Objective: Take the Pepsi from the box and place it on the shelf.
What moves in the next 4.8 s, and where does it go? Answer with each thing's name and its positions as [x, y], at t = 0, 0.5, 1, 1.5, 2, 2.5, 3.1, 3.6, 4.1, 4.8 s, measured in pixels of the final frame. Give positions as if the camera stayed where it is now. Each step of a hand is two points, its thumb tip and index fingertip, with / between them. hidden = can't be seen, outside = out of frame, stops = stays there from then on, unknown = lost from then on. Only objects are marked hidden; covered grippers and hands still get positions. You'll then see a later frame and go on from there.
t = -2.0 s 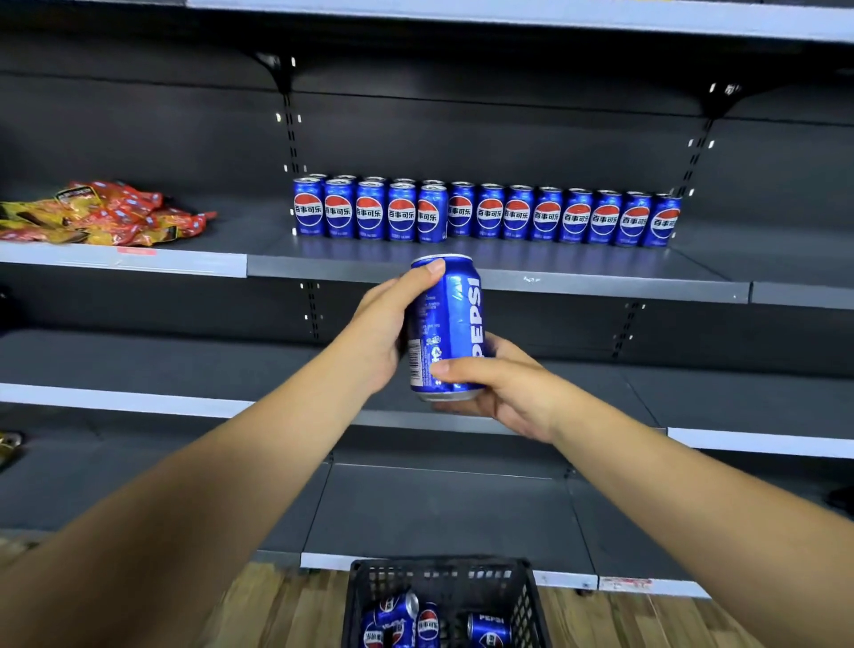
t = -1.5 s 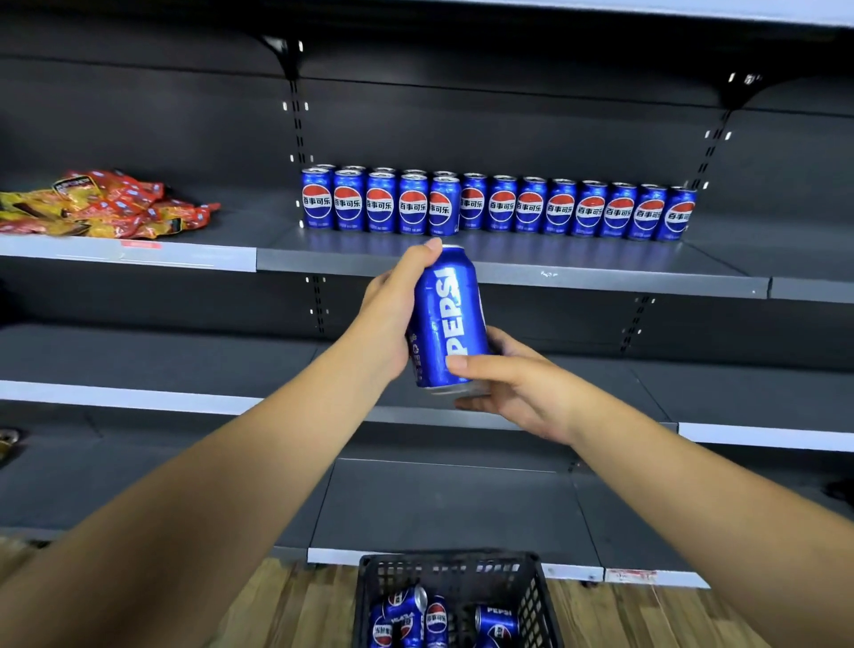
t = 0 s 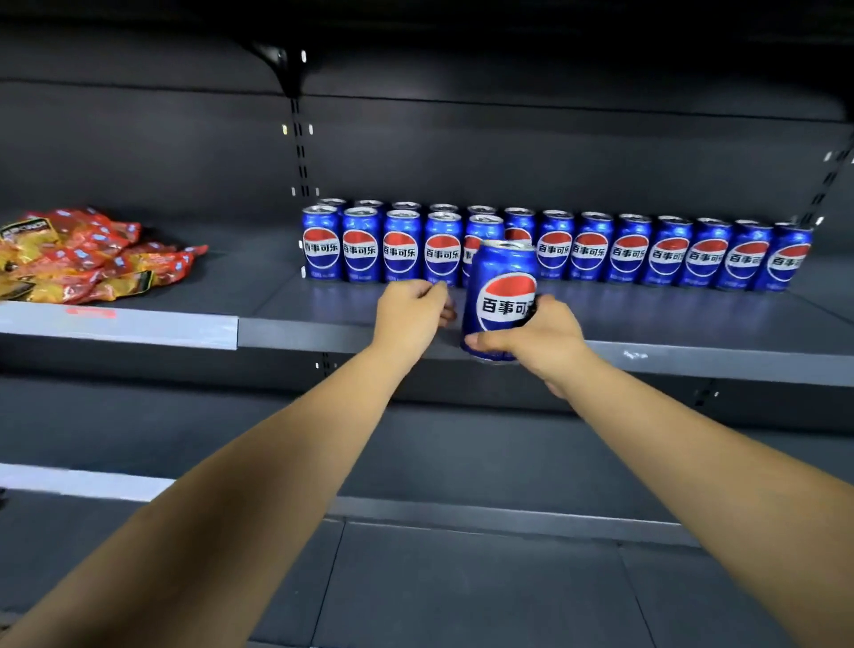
blue Pepsi can: [502, 299] [511, 275] [526, 257] stops
left hand: [439, 286]/[450, 309] [406, 270]/[412, 285] [401, 271]/[402, 289] [403, 271]/[401, 290] [404, 277]/[401, 292] [464, 334]/[462, 337] [491, 500]/[485, 494] [476, 610]/[475, 610] outside outside
right hand: [464, 342]/[495, 309] [484, 299]/[528, 280] [500, 286]/[542, 262] [502, 282]/[549, 257] [501, 296]/[549, 267] [518, 353]/[538, 330] [551, 519]/[556, 486] [542, 618]/[537, 581] outside outside

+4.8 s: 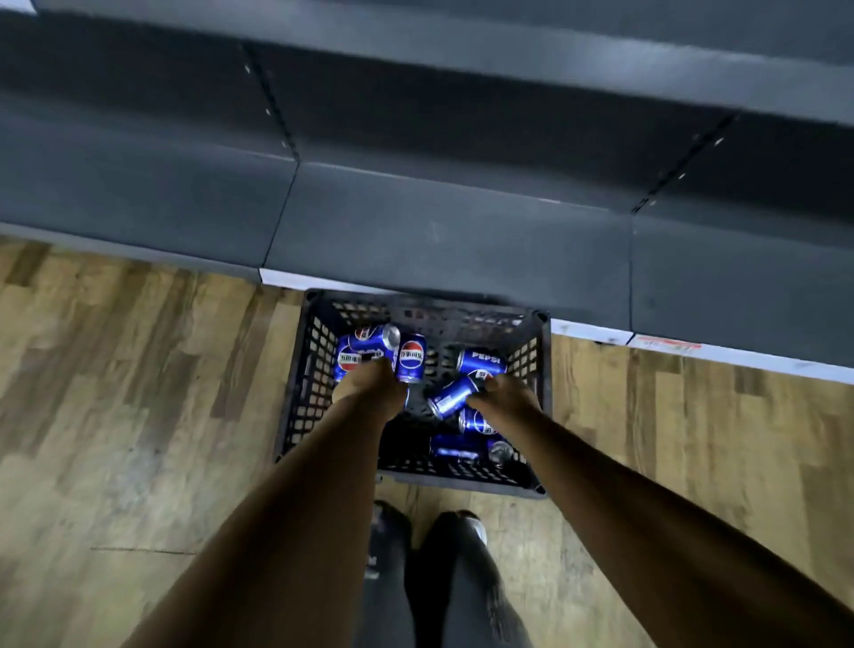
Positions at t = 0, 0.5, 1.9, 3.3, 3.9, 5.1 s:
blue Pepsi can: [482, 365] [482, 365] [482, 359] [692, 261] hidden hidden
left hand: [396, 376]/[390, 366] [406, 394]/[403, 376] [426, 363]/[426, 358] unknown
right hand: [467, 396]/[478, 406] [477, 406]/[483, 408] [477, 343]/[483, 347] unknown

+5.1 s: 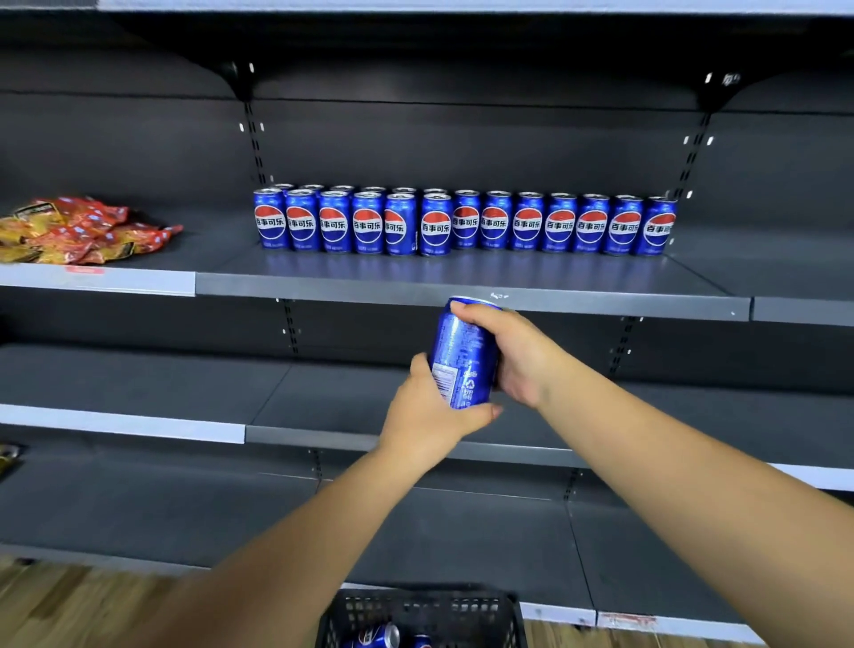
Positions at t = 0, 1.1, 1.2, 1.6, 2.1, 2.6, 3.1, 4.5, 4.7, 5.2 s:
blue Pepsi can: [466, 354] [525, 385] [540, 386] [555, 375] [492, 337] [485, 257] [495, 250] [468, 229] stops
left hand: [502, 405]/[454, 367] [559, 443]/[537, 394] [585, 444]/[552, 395] [583, 429]/[578, 385] [494, 390]/[502, 342] [432, 292]/[444, 277] [451, 267]/[465, 261] [435, 253]/[440, 255] [435, 253]/[441, 255] [458, 258]/[467, 256]
right hand: [442, 307]/[448, 318] [505, 333]/[501, 323] [514, 337]/[519, 326] [538, 388]/[527, 335] [477, 370]/[479, 343] [462, 278]/[485, 264] [481, 268]/[496, 249] [469, 258]/[484, 253] [469, 256]/[483, 256] [510, 255]/[517, 240]

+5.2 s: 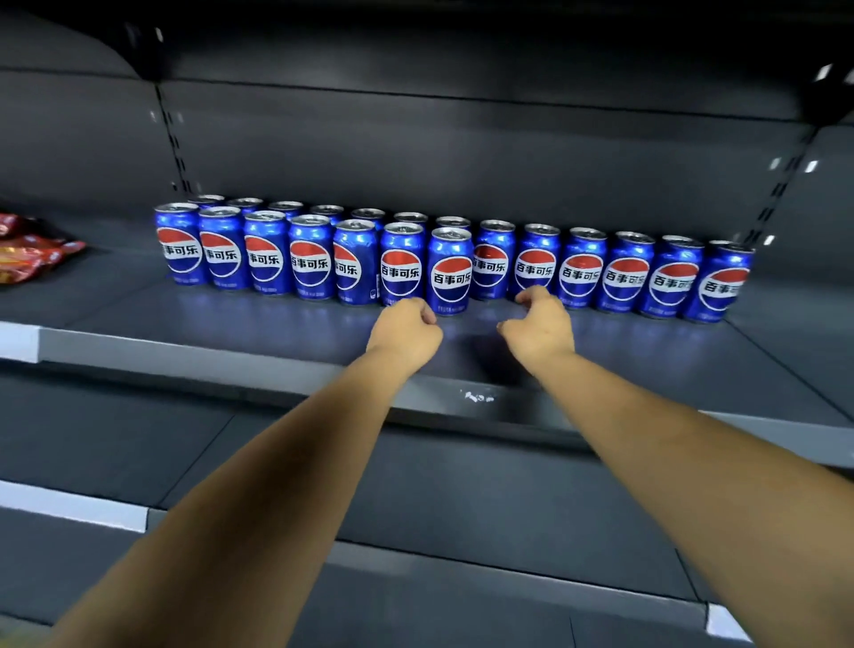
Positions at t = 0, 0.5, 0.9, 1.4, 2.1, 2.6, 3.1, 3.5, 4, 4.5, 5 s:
left hand: [424, 328]/[437, 324] [409, 424]/[416, 396] [401, 550]/[403, 506] outside outside outside outside outside outside outside outside
right hand: [503, 323]/[516, 298] [463, 431]/[479, 377] [455, 564]/[464, 492] outside/[451, 640] outside outside outside outside outside outside outside

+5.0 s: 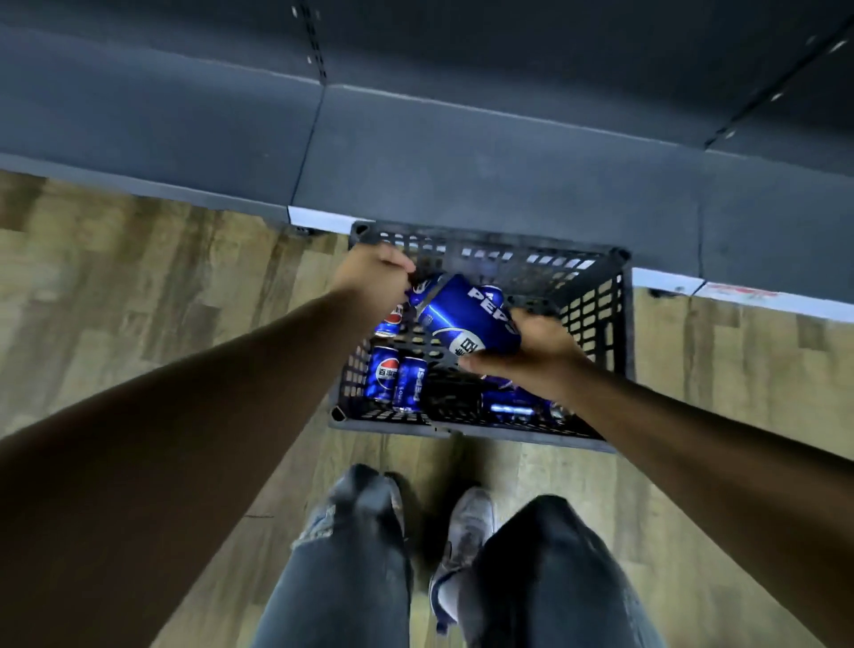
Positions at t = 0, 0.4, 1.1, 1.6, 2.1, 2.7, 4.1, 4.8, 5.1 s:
blue Pepsi can: [470, 322] [524, 101] hidden hidden hidden hidden hidden hidden hidden
left hand: [387, 278]/[416, 276] [385, 132]/[403, 195] unknown
right hand: [452, 359]/[480, 332] [441, 204]/[496, 193] unknown

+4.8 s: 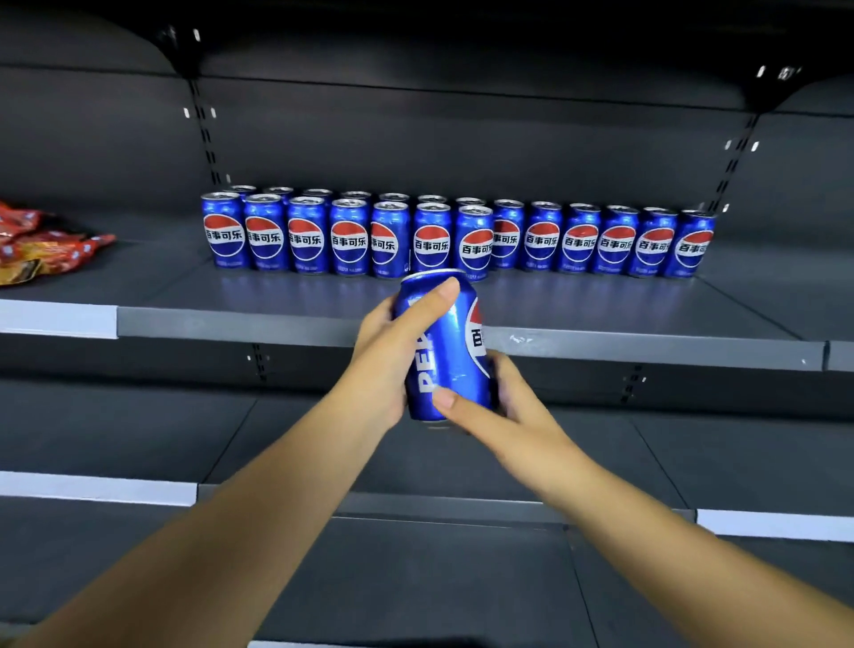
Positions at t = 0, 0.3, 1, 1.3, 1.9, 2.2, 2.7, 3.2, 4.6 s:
blue Pepsi can: [443, 347] [520, 317] [561, 267] [540, 259] [516, 244] [516, 244] [517, 247] [517, 247] hidden
left hand: [460, 293]/[456, 296] [509, 270]/[534, 287] [508, 275]/[505, 288] [467, 282]/[452, 283] [465, 279]/[449, 277] [464, 279]/[449, 276] [461, 282]/[458, 285] [473, 383]/[472, 371] outside
right hand: [415, 403]/[443, 360] [519, 382]/[496, 346] [540, 303]/[557, 274] [519, 294]/[539, 268] [486, 276]/[530, 259] [485, 276]/[532, 257] [514, 295]/[540, 288] [508, 395]/[527, 366] outside

